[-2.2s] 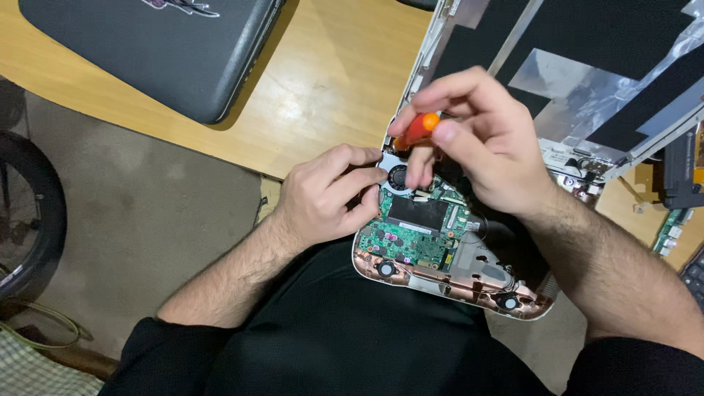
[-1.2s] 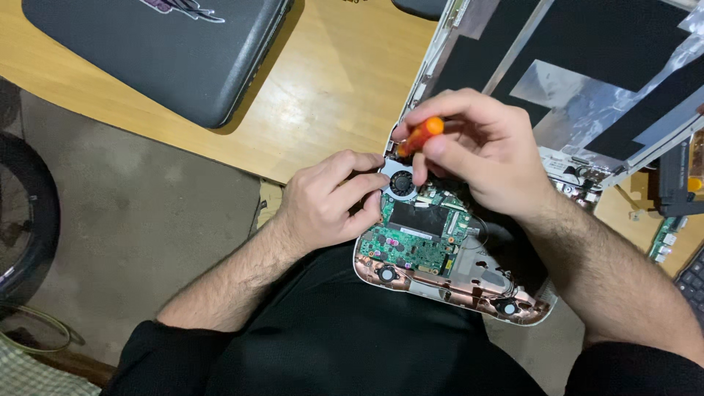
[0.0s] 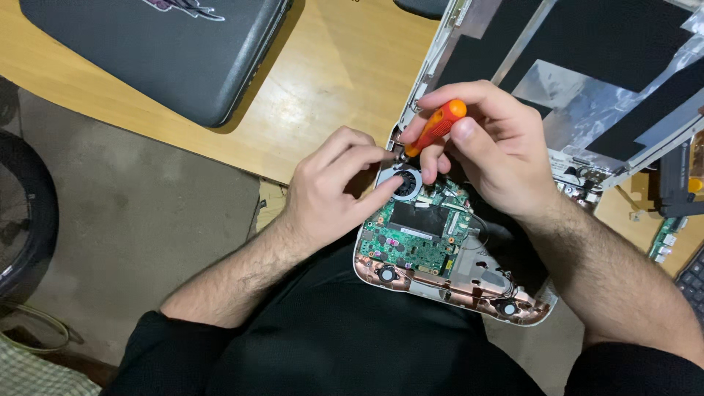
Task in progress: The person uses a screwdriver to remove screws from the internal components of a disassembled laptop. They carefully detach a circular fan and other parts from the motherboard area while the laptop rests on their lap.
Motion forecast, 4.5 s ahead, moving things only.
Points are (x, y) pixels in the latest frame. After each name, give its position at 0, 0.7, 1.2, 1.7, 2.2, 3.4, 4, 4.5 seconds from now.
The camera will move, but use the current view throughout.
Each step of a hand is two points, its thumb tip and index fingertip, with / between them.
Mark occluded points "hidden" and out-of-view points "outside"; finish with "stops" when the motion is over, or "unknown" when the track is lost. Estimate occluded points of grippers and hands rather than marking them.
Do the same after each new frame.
orange-red screwdriver: (436, 126) (405, 188) (417, 203) (690, 183) (691, 216) (430, 192) (404, 200) (412, 207)
left hand: (399, 176)/(388, 156) (391, 164)/(390, 166) (400, 183)/(400, 176) (413, 175)/(408, 176) (397, 166)/(399, 159) (386, 206)/(392, 164) (387, 205)/(385, 170) (390, 203)/(382, 175)
right hand: (455, 123)/(423, 105) (412, 164)/(397, 159) (447, 179)/(446, 189) (682, 166)/(683, 171) (657, 203)/(661, 207) (401, 215)/(414, 180) (401, 225)/(417, 194) (410, 235)/(407, 208)

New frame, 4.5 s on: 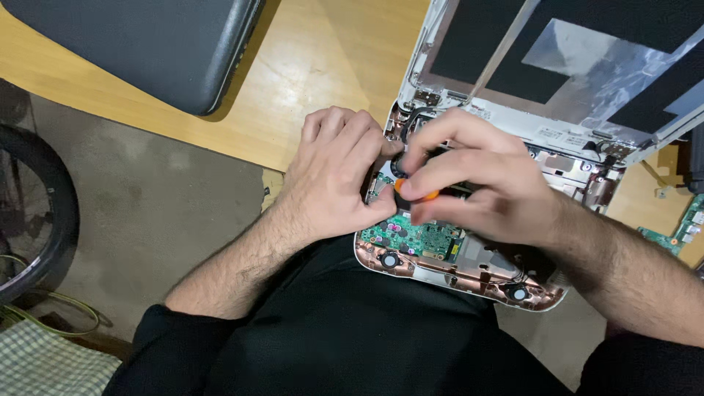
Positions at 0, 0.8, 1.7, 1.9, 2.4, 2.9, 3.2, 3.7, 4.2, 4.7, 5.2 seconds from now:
orange-red screwdriver: (411, 190) (422, 188) (418, 175) (425, 176) (418, 174) (421, 177) (413, 183) (419, 183) (471, 149) (503, 159) (490, 154)
left hand: (391, 186)/(382, 156) (390, 189)/(385, 154) (397, 179)/(378, 155) (392, 193)/(387, 153) (390, 183)/(381, 157) (390, 192)/(379, 154) (391, 186)/(382, 157) (392, 193)/(389, 153) (384, 191)/(391, 140) (393, 180)/(395, 151) (389, 179)/(388, 161)
right hand: (410, 221)/(405, 192) (418, 204)/(406, 186) (432, 172)/(379, 162) (417, 187)/(409, 178) (428, 174)/(384, 172) (434, 178)/(397, 151) (427, 180)/(379, 177) (422, 207)/(407, 164) (506, 129)/(449, 128) (503, 172)/(494, 140) (444, 164)/(463, 156)

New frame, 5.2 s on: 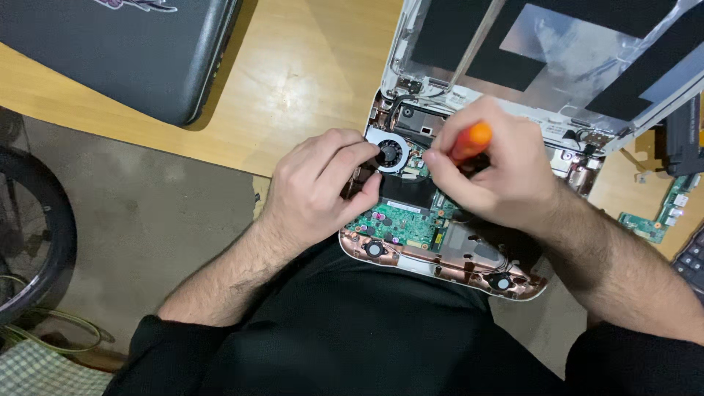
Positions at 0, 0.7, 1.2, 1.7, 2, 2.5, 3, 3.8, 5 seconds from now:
orange-red screwdriver: (471, 142) (438, 157) (447, 144) (457, 138) (460, 143) (497, 158) (509, 200) (674, 261) (620, 285)
silver circular cooling fan: (388, 153) (389, 151) (387, 154) (389, 151) (388, 152) (403, 160) (436, 169) (646, 198) (631, 164)
left hand: (373, 167)/(372, 150) (374, 168)/(363, 154) (374, 171)/(364, 147) (376, 168)/(365, 151) (382, 170)/(375, 170) (380, 181)/(369, 146) (390, 159)/(394, 144) (389, 155)/(382, 151) (377, 164)/(366, 164)
right hand: (427, 153)/(445, 144) (397, 179)/(431, 151) (397, 177)/(438, 145) (399, 175)/(446, 142) (400, 174)/(450, 146) (417, 170)/(478, 158) (451, 187)/(501, 207) (621, 217)/(662, 239) (562, 234)/(588, 270)

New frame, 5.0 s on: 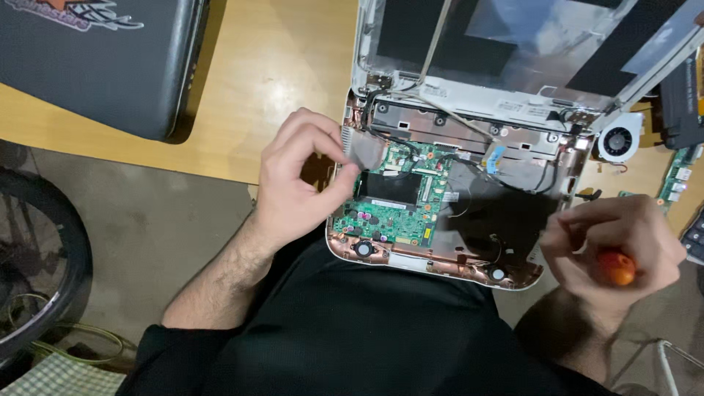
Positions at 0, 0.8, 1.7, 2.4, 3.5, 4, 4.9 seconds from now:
orange-red screwdriver: (616, 266) (551, 245) (537, 242) (598, 262) (489, 240) (495, 236) (485, 233)
left hand: (354, 160)/(341, 161) (389, 174)/(386, 167) (396, 169)/(380, 156) (427, 183)/(416, 159) (427, 155)/(427, 154) (425, 161)/(428, 156) (424, 159)/(438, 154)
right hand: (554, 217)/(583, 253) (530, 212)/(545, 219) (513, 208)/(532, 213) (569, 237)/(554, 218) (465, 218)/(472, 217) (467, 219)/(472, 213) (460, 215)/(475, 215)

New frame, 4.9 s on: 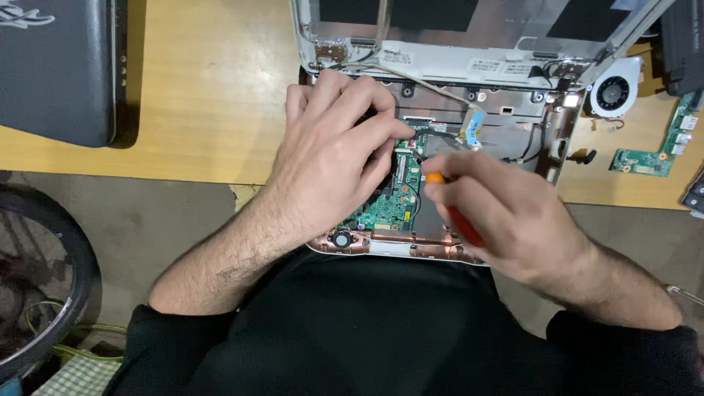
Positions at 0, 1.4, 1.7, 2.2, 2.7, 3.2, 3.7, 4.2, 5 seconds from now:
orange-red screwdriver: (460, 218) (546, 237) (499, 193) (484, 188) (514, 202) (502, 231) (505, 244) (423, 140) (379, 98)
black power cable: (451, 137) (451, 137) (468, 146) (460, 140) (466, 165) (453, 176) (464, 176) stops
left hand: (391, 141)/(404, 134) (309, 121)/(310, 118) (308, 124)/(308, 120) (310, 128)/(307, 129) (312, 129)/(309, 127) (311, 128)/(309, 126) (286, 149)/(284, 119) (339, 136)/(337, 108) (320, 138)/(313, 127)
right hand: (432, 200)/(449, 198) (498, 190)/(505, 188) (459, 146)/(461, 143) (452, 146)/(459, 134) (477, 169)/(480, 165) (468, 189)/(473, 176) (464, 245)/(468, 208) (408, 178)/(435, 112) (361, 131)/(368, 60)

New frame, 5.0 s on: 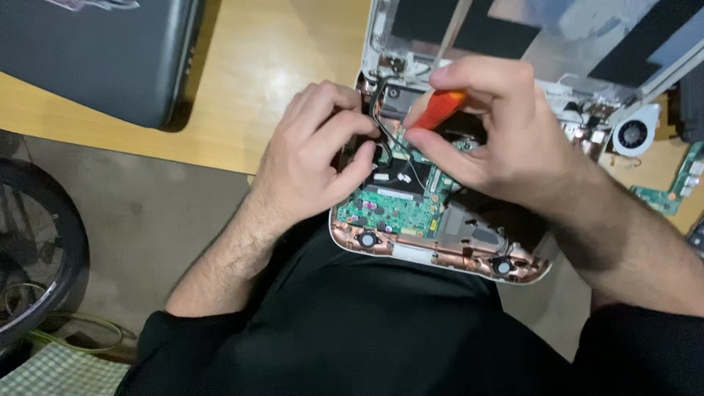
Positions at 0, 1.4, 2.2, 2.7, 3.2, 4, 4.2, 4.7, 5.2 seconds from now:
orange-red screwdriver: (438, 110) (454, 250) (442, 272) (439, 261) (439, 257) (450, 250) (449, 255) (454, 257) (447, 252)
right hand: (411, 138)/(439, 74) (443, 258)/(459, 251) (439, 293)/(429, 253) (440, 285)/(413, 240) (451, 277)/(449, 266) (444, 260)/(460, 259) (434, 281)/(458, 269) (454, 277)/(477, 267) (459, 273)/(461, 267)

